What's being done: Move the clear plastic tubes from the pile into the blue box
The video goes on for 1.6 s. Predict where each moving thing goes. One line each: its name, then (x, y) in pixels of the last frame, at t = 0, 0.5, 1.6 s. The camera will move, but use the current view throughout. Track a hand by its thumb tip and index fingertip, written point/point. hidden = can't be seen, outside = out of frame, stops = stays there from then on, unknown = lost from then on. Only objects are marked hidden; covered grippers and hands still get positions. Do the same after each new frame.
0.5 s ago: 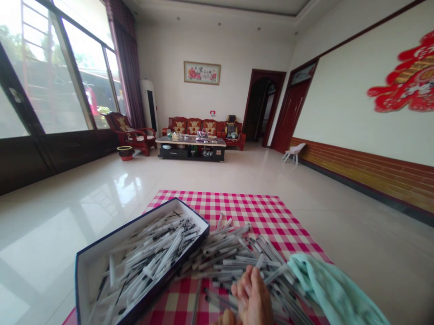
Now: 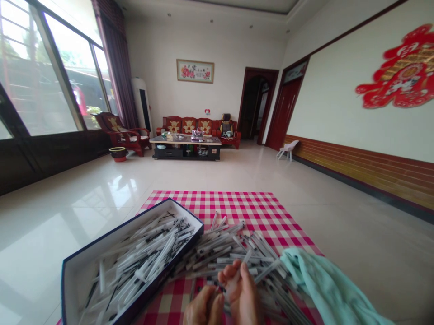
translucent plastic pen tube: (241, 268) (224, 269) hidden
right hand: (244, 263)/(237, 264) (227, 273)/(218, 265) (219, 281)/(214, 276)

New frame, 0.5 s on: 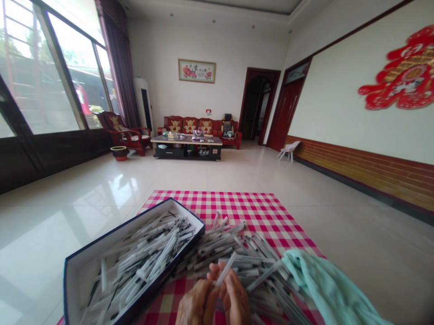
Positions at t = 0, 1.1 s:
left hand: (218, 290)/(218, 292) (188, 307)/(193, 290)
right hand: (228, 273)/(219, 265) (220, 281)/(215, 276)

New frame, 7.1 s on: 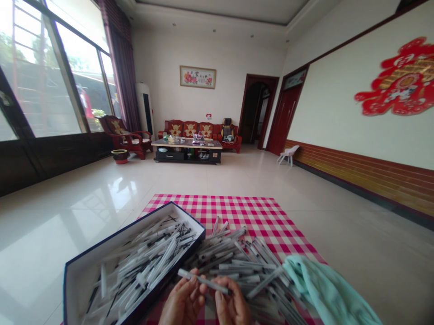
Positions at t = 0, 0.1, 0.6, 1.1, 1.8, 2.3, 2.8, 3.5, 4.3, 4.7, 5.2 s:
translucent plastic pen tube: (203, 281) (207, 283) (227, 295) (218, 306) (233, 279) (233, 280) (234, 281) (233, 282) (235, 278) stops
left hand: (199, 278)/(195, 270) (200, 280)/(197, 272) (206, 282)/(204, 274) (204, 281)/(208, 281) (205, 289)/(208, 301) (207, 287)/(209, 292) (206, 286)/(207, 292) (204, 285)/(204, 301) (191, 274)/(191, 271) (170, 267)/(174, 259) (207, 289)/(211, 288)
right hand: (219, 290)/(219, 284) (219, 290)/(220, 282) (231, 278)/(221, 272) (219, 287)/(205, 303) (221, 282)/(218, 282) (223, 281)/(220, 279) (223, 283)/(219, 281) (221, 284)/(217, 283) (229, 278)/(226, 272) (229, 279)/(226, 274) (228, 282)/(226, 277)

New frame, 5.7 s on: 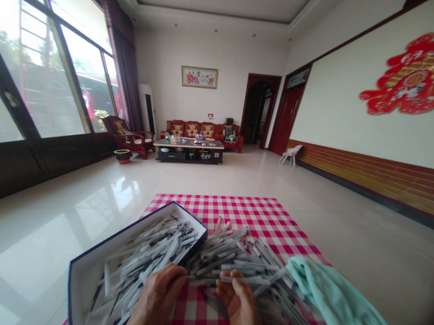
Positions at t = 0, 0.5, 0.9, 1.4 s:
thin pen ink refill: (198, 278) (149, 261) hidden hidden
left hand: (184, 275)/(188, 281) (142, 265)/(145, 268) (145, 269)/(147, 271) (195, 285)/(201, 287)

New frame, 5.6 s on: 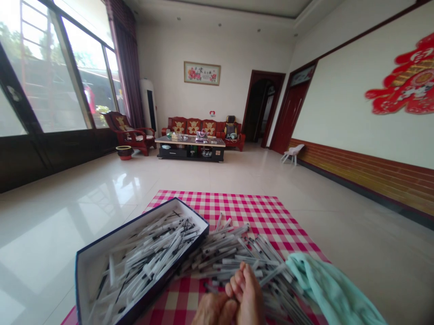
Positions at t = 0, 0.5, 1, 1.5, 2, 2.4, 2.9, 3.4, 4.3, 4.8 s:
translucent plastic pen tube: (236, 291) (236, 282) (236, 281) (236, 281) (233, 282) (186, 256) hidden hidden hidden hidden
translucent plastic pen tube: hidden hidden hidden hidden hidden hidden hidden (227, 304) (219, 279) (222, 296)
right hand: (245, 262)/(242, 271) (244, 253)/(242, 262) (269, 238)/(267, 241) (247, 258)/(239, 255) (238, 262)/(229, 262) (248, 261)/(234, 254) (250, 261)/(244, 258) (257, 263)/(252, 260) (219, 282)/(212, 292) (222, 291)/(214, 300)

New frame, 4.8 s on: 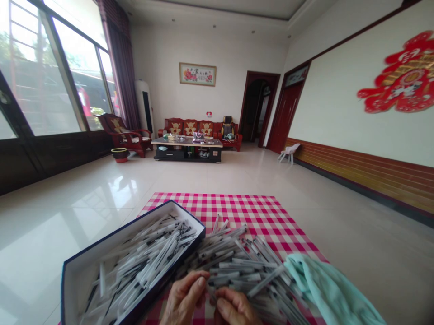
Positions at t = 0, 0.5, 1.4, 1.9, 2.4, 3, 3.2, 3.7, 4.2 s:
translucent plastic pen tube: (218, 302) (227, 293) (202, 281) (198, 280) stops
left hand: (206, 280)/(212, 280) (213, 291)/(218, 276) (207, 282)/(206, 274) stops
right hand: (218, 298)/(210, 307) (232, 286)/(225, 282) (232, 274)/(231, 272) (225, 276)/(222, 281) (224, 277)/(219, 281) (223, 281)/(219, 279) (224, 279)/(220, 272) (225, 276)/(219, 279) (224, 275)/(218, 285)

